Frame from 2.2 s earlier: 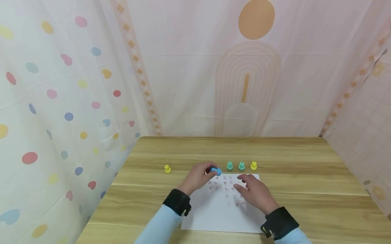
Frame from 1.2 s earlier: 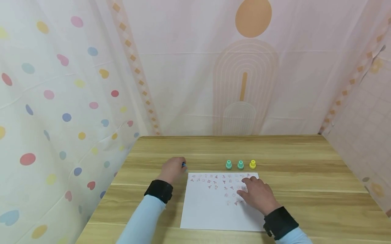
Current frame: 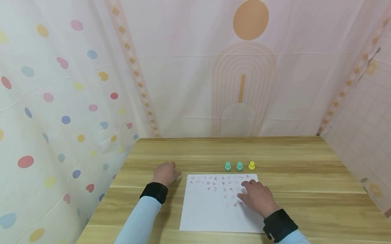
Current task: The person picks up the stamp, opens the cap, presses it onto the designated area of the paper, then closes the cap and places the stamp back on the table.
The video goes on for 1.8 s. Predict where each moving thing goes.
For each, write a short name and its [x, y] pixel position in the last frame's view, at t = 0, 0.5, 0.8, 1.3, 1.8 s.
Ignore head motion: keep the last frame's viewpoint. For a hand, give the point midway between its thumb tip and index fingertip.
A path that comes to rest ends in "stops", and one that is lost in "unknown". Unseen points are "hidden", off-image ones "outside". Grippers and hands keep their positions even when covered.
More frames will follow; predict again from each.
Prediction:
left hand: [169, 171] [177, 164] [187, 165] [202, 165] [212, 165]
right hand: [231, 190] [231, 192] [232, 194] [235, 195] [235, 196]

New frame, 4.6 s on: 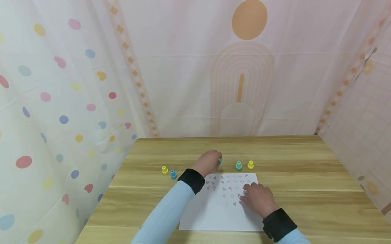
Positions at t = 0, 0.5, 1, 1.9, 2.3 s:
mint green stamp: [220, 161] [218, 165] [221, 168] [234, 177] [235, 176]
left hand: [211, 161] [209, 165] [212, 168] [225, 177] [226, 176]
right hand: [234, 194] [234, 193] [233, 190] [230, 176] [229, 175]

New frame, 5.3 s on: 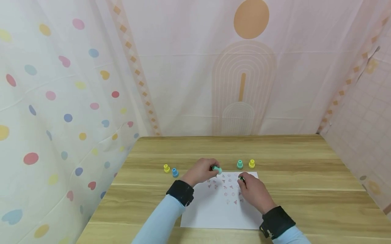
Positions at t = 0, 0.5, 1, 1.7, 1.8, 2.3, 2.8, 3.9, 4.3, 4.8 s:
mint green stamp: [218, 169] [211, 172] [206, 177] [204, 181] [204, 181] [205, 183] [204, 183] [205, 182] [205, 178] [210, 171]
left hand: [210, 170] [204, 172] [198, 178] [195, 182] [195, 182] [196, 180] [195, 181] [196, 182] [197, 178] [203, 172]

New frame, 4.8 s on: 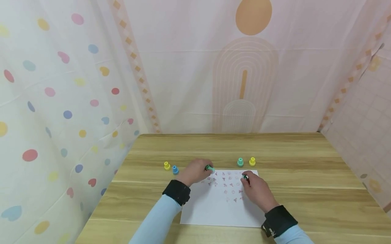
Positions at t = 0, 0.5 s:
mint green stamp: [211, 169] [220, 168]
left hand: [204, 169] [213, 168]

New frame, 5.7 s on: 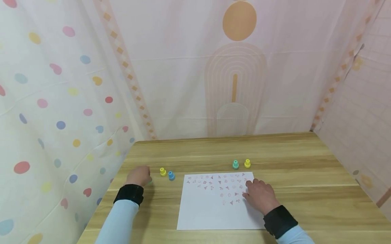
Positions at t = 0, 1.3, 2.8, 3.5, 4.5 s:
left hand: [140, 178] [149, 174] [205, 168] [223, 163] [226, 165]

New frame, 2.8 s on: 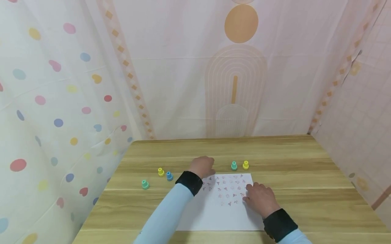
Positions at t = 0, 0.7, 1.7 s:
left hand: [203, 169] [221, 164] [224, 166]

